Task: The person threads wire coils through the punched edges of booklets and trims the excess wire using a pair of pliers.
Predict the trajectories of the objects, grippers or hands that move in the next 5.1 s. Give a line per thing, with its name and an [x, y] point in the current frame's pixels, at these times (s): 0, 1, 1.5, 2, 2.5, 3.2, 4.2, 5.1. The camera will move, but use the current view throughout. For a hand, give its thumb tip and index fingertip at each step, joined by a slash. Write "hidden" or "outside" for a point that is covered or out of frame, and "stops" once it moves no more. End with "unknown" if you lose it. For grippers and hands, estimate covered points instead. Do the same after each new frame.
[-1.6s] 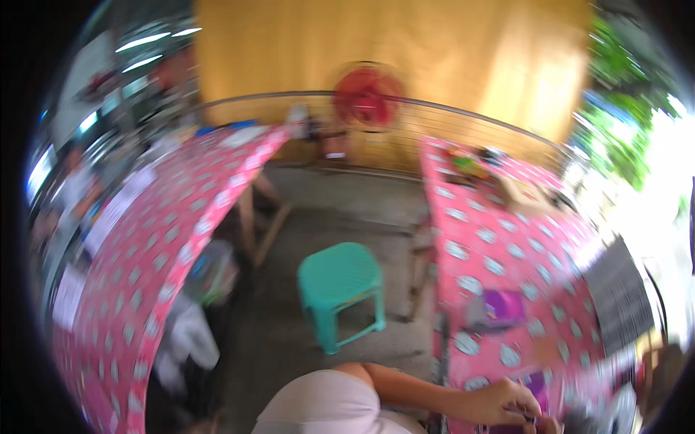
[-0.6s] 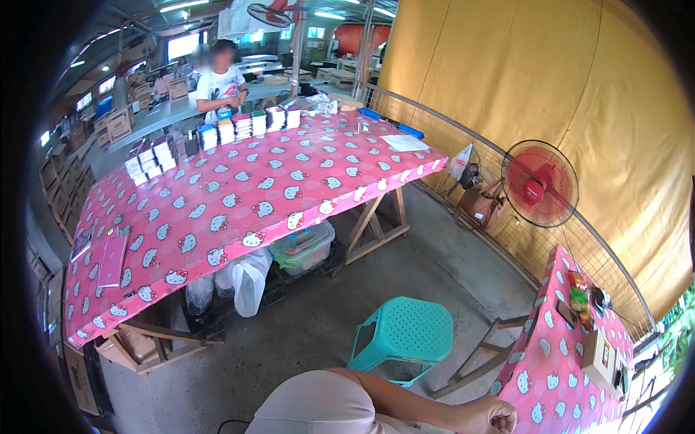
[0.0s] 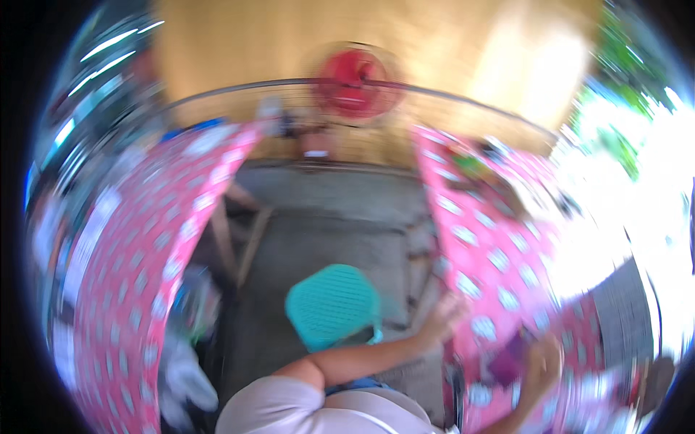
left hand: [466, 310]/[467, 303] [510, 340]/[510, 341] [541, 396]/[552, 375] outside outside outside outside outside
right hand: [533, 350]/[543, 338] [551, 364]/[542, 358] outside outside outside outside outside outside

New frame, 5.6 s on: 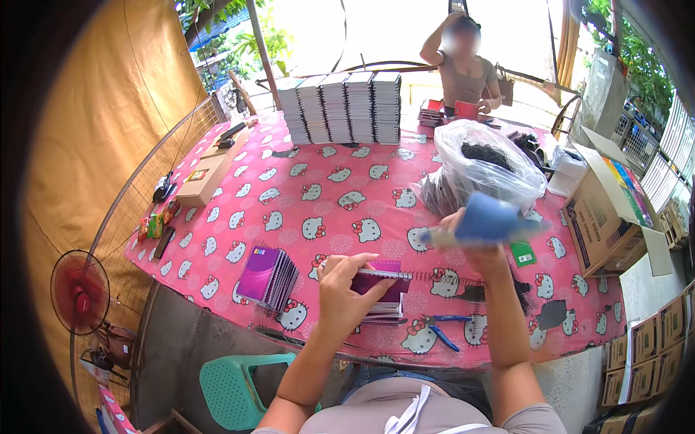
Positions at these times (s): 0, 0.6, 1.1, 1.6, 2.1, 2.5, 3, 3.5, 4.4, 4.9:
purple booklet: [378, 284] [376, 282] [368, 284] [390, 267] [318, 375] outside outside outside outside outside
black wire coil: [418, 276] [395, 271] [378, 266] [396, 257] [311, 362] outside outside outside hidden hidden
blue and green slipper: [485, 225] [407, 230] [402, 235] hidden hidden hidden hidden hidden hidden hidden
left hand: [387, 281]/[374, 255] [374, 271]/[361, 247] [343, 272]/[334, 253] [358, 265]/[358, 252] [305, 370]/[296, 358] outside outside outside outside outside
right hand: [466, 244]/[456, 229] [424, 242]/[416, 216] [403, 247]/[397, 224] [448, 243]/[456, 233] [316, 391]/[301, 359] outside outside outside outside outside

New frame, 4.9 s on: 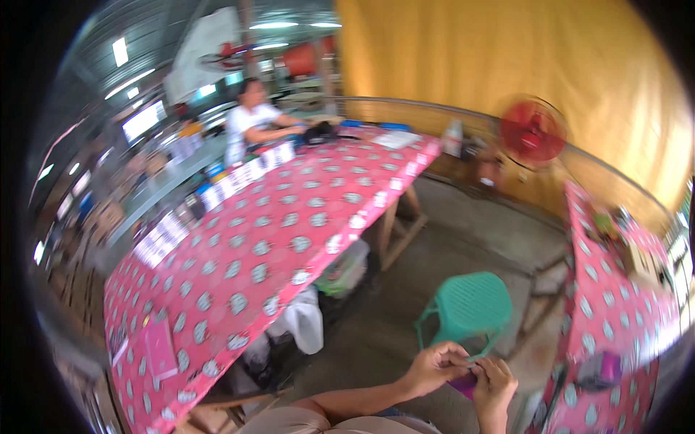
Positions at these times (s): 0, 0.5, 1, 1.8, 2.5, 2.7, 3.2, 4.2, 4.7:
purple booklet: [465, 383] [543, 400] [597, 370] [613, 362] stops
black wire coil: hidden [562, 416] [601, 362] [609, 378] [609, 378] hidden hidden hidden hidden
left hand: [463, 370]/[465, 354] [544, 390]/[547, 378] [585, 353]/[593, 342] [610, 344]/[610, 347] [635, 335]/[637, 337] [629, 388]/[637, 383] outside/[628, 419] unknown
right hand: [480, 372]/[478, 360] [552, 402]/[563, 383] [612, 378]/[629, 367] [617, 392]/[610, 394] unknown

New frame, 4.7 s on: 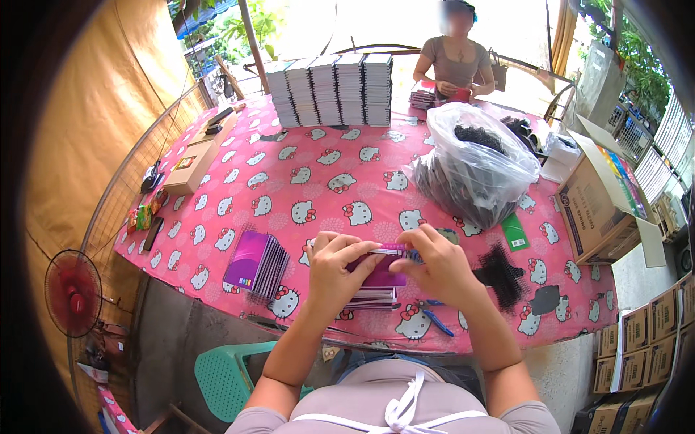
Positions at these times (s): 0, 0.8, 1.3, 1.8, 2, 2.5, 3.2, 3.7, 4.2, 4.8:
purple booklet: [371, 264] [367, 263] [375, 266] [372, 272] [378, 267] [373, 265] [367, 271] [345, 242] [370, 263] [370, 267]
black wire coil: [406, 253] [393, 255] [420, 264] [416, 268] [418, 259] [406, 248] [375, 256] [350, 240] [389, 268] [392, 270]
blue and green slipper: [443, 239] [443, 239] [429, 245] [455, 200] [417, 220] [422, 211] [365, 231] [423, 247] stops
blue-handled pliers: [437, 317] [437, 317] [437, 317] [437, 317] [437, 317] [437, 317] [437, 317] [433, 306] [411, 309] [408, 323]
left hand: [380, 257]/[376, 244] [375, 260]/[373, 248] [372, 265]/[367, 245] [376, 264]/[365, 251] [381, 262]/[369, 247] [361, 254]/[348, 234] [333, 263]/[328, 244] [348, 274]/[331, 270] [383, 299]/[376, 288] [384, 301]/[379, 296]
right hand: [398, 260]/[407, 243] [387, 254]/[397, 253] [442, 263]/[445, 239] [428, 226]/[431, 206] [427, 238]/[421, 213] [415, 227]/[405, 201] [395, 228]/[388, 205] [424, 307]/[438, 275] [412, 322]/[417, 292] [414, 319]/[403, 315]

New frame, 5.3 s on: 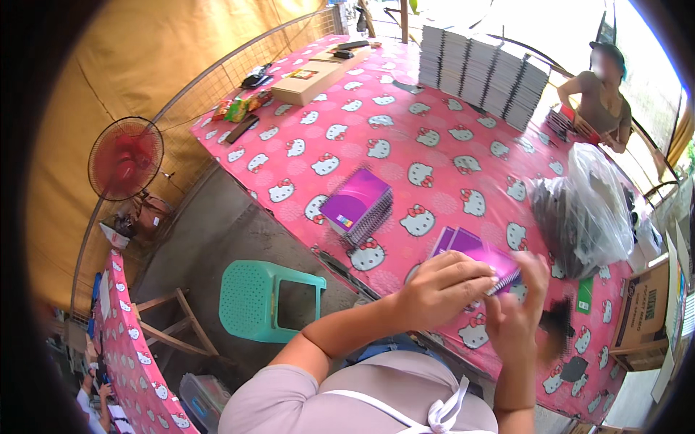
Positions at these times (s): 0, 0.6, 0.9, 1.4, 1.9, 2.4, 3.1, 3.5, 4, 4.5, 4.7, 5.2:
purple booklet: [486, 269] [362, 201] [356, 195] stops
purple booklet: [467, 243] [467, 243] [467, 243] [487, 268] [502, 272] [501, 274] [489, 270] [482, 267] [489, 272] [490, 268] [484, 267] [490, 265]
black wire coil: [504, 282] [345, 187] hidden hidden hidden hidden hidden hidden hidden hidden hidden hidden
black wire coil: hidden hidden hidden hidden hidden [538, 281] [520, 274] [507, 269] [541, 285] [523, 272] [505, 263] [495, 252]
blue and green slipper: [524, 269] [524, 269] [524, 269] [524, 269] [524, 269] [524, 269] hidden hidden [536, 240] [538, 235] [523, 223] [517, 231]
left hand: [475, 281]/[481, 269] [307, 194]/[332, 191] [301, 185]/[322, 188] [496, 254]/[501, 239] [500, 266]/[508, 252] [508, 269]/[505, 259] [502, 273]/[501, 261] [503, 275]/[501, 264] [499, 270]/[496, 254] [492, 262]/[497, 235] [474, 252]/[473, 224] [462, 248]/[464, 228]
right hand: [487, 290]/[504, 266] [382, 188]/[389, 178] [369, 191]/[389, 173] [551, 315]/[559, 318] [548, 305]/[555, 297] [526, 280]/[537, 266] [514, 279]/[525, 270] [520, 269]/[519, 263] [532, 264]/[543, 246] [533, 254]/[536, 231] [529, 251]/[529, 219] [528, 253]/[536, 237]

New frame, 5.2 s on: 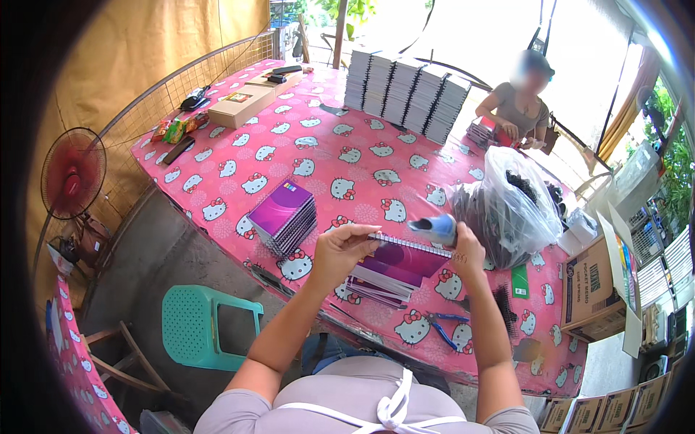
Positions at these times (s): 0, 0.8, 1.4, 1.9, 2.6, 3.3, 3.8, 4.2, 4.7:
purple booklet: [408, 257] [391, 254] [348, 223] [281, 203] stops
purple booklet: hidden [386, 248] [386, 248] [386, 248] [402, 260] [404, 256] [441, 241] [408, 254] [435, 230]
black wire coil: [410, 244] [412, 262] [345, 201] hidden hidden hidden hidden hidden hidden
black wire coil: hidden hidden hidden hidden hidden [452, 273] [454, 268] [444, 262] [417, 239]
blue and green slipper: [434, 229] [446, 264] stops
blue-handled pliers: [444, 327] [422, 308] [437, 298] [431, 311] stops
left hand: [379, 244]/[378, 225] [397, 292]/[393, 285] [317, 224]/[305, 233] [250, 203]/[245, 205] [407, 247]/[406, 243] [405, 243]/[409, 236] [417, 234]/[421, 226] [403, 236]/[405, 231] [377, 210]/[379, 203]
right hand: [449, 249]/[455, 233] [414, 321]/[427, 298] [427, 304]/[434, 287] [454, 303]/[472, 298] [486, 299]/[491, 295] [460, 281]/[465, 272] [457, 275]/[462, 267] [446, 269]/[449, 263] [409, 252]/[420, 240]

